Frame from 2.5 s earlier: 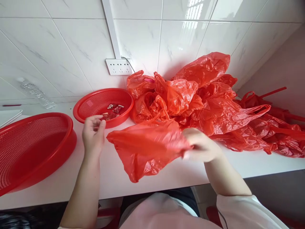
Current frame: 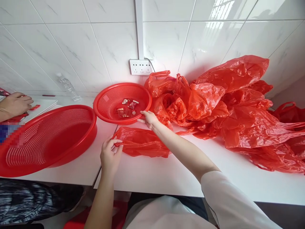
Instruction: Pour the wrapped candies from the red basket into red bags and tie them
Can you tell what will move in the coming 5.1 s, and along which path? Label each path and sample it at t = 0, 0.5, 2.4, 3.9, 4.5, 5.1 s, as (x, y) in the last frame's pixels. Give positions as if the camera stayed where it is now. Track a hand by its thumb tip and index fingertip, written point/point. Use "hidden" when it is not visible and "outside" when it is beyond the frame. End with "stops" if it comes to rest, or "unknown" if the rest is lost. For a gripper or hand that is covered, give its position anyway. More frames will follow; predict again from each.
red plastic basket: (122, 103) (151, 94) (166, 90) outside (28, 158) (74, 145)
red plastic basket: (49, 139) (49, 139) (49, 139) (109, 105) (110, 103) (117, 100)
red plastic bag: (142, 142) (153, 149) hidden (152, 145) (152, 145) (157, 145)
bunch of wrapped candies: (127, 108) (148, 111) (151, 138) stops
bunch of wrapped candies: hidden hidden (59, 148) (107, 108) (110, 105) (117, 102)
left hand: (121, 145)/(121, 142) (129, 143)/(127, 141) unknown
right hand: (141, 111)/(142, 111) (181, 116)/(179, 114) (205, 138)/(206, 137) (92, 146)/(93, 152) (79, 154)/(82, 146) (180, 137)/(190, 131)

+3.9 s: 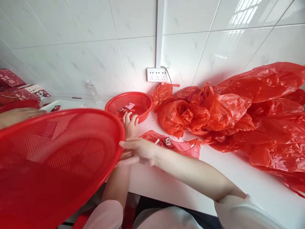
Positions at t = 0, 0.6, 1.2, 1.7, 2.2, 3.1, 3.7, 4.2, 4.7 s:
red plastic basket: (55, 164) (69, 146) (111, 138) stops
red plastic basket: (129, 107) (129, 106) (135, 103) stops
red plastic bag: (172, 145) (172, 145) (172, 149) (200, 132) (203, 138) (201, 139) (195, 150) (192, 153) (195, 157)
bunch of wrapped candies: (127, 109) (129, 107) (133, 105) stops
left hand: (135, 117)/(134, 114) (140, 124)/(138, 114) (148, 138)/(138, 136) (151, 101)/(151, 96) (200, 110)/(195, 121) (181, 124)/(191, 121) (159, 140)/(157, 143) (177, 159)/(182, 136) (183, 158)/(184, 153)
right hand: (116, 142)/(115, 147) (101, 148)/(103, 142) (195, 143)/(206, 138) (235, 102)/(233, 98) (204, 114)/(196, 110) (192, 118)/(184, 114) (244, 143)/(240, 138) (186, 154)/(192, 140) (198, 161)/(191, 155)

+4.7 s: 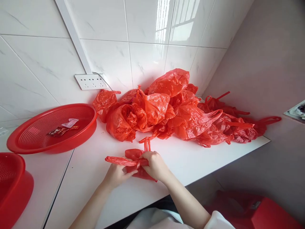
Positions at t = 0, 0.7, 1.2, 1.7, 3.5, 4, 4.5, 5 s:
red plastic bag: (139, 164) (221, 109) (204, 127) stops
red plastic bag: (192, 122) (192, 122) (178, 137) (134, 161) (123, 158) (125, 169) (116, 162) (107, 168)
left hand: (135, 169)/(135, 162) (127, 165)/(131, 165) (130, 164)/(132, 158) (124, 159)/(127, 158) (101, 175)/(106, 164) (121, 179)/(119, 182) (89, 158)/(96, 148) (66, 152)/(71, 152)
right hand: (147, 164)/(141, 162) (223, 104)/(228, 102) (180, 130)/(181, 129) (146, 151)/(152, 150) (146, 160)/(139, 152) (135, 164)/(124, 159) unknown

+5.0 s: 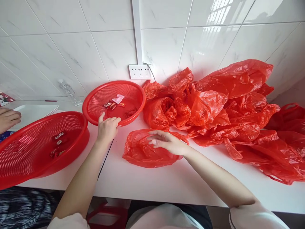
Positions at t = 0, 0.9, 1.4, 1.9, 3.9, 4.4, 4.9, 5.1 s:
red plastic basket: (42, 148) (42, 148) (42, 148) (42, 148) (114, 110) (117, 107) stops
red plastic basket: (114, 103) (160, 100) (149, 111) (164, 72) (33, 156) (52, 151) stops
red plastic bag: (150, 148) (156, 153) (160, 144) (157, 140) (157, 140) (160, 137) (155, 141) (154, 137)
bunch of wrapped candies: (114, 103) (169, 120) (160, 131) (146, 134) (146, 134) (146, 134) (149, 133) (149, 135)
bunch of wrapped candies: (58, 144) (58, 144) (58, 144) (58, 144) (122, 112) (127, 110) stops
left hand: (117, 124)/(120, 125) (137, 152)/(131, 144) (144, 142)/(141, 135) (141, 144)/(137, 138) (123, 123)/(110, 117) (138, 132)/(136, 133) (136, 133)/(134, 136) (123, 117)/(126, 118)
right hand: (153, 141)/(149, 134) (188, 122)/(186, 119) (191, 132)/(190, 119) (194, 117)/(195, 111) (75, 148)/(79, 142) (150, 145)/(148, 143) (183, 130)/(182, 134) (195, 113)/(192, 118)

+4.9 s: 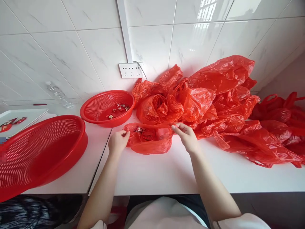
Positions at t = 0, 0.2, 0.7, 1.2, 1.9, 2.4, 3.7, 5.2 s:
red plastic bag: (149, 139) (147, 135) (157, 148) (160, 148) (152, 136) (150, 144) (157, 133) (259, 121)
left hand: (129, 133)/(128, 135) (113, 117)/(117, 118) (125, 118)/(122, 101) (149, 141)/(151, 139) (166, 125)/(170, 114) (160, 131)/(164, 125) (129, 137)/(129, 141) (149, 142)/(150, 141)
right hand: (173, 126)/(172, 130) (182, 109)/(180, 114) (182, 97)/(179, 101) (185, 95)/(178, 94) (159, 119)/(151, 119) (165, 135)/(165, 133) (186, 117)/(182, 117) (278, 111)/(277, 109)

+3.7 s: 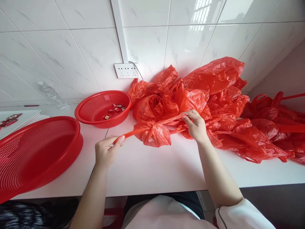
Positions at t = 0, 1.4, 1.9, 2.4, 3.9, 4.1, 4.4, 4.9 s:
red plastic bag: (153, 133) (247, 120) (262, 129) stops
red plastic bag: (248, 141) (248, 141) (234, 134) (212, 139) (151, 131) (151, 130) (159, 144) (157, 142)
red plastic bag: hidden hidden hidden hidden (201, 69) (192, 83) stops
red plastic bag: hidden hidden hidden hidden hidden (154, 118) (167, 95) (170, 75)
left hand: (125, 138)/(126, 141) (145, 142)/(146, 141) (145, 144)/(147, 143) (147, 140)/(149, 138) (144, 139)/(147, 138) unknown
right hand: (181, 116)/(177, 117) (265, 110)/(264, 108) (242, 139)/(247, 135) (225, 129)/(220, 128) (177, 77)/(171, 86) (150, 144)/(143, 134) (174, 94)/(177, 97) (176, 161)/(174, 166)

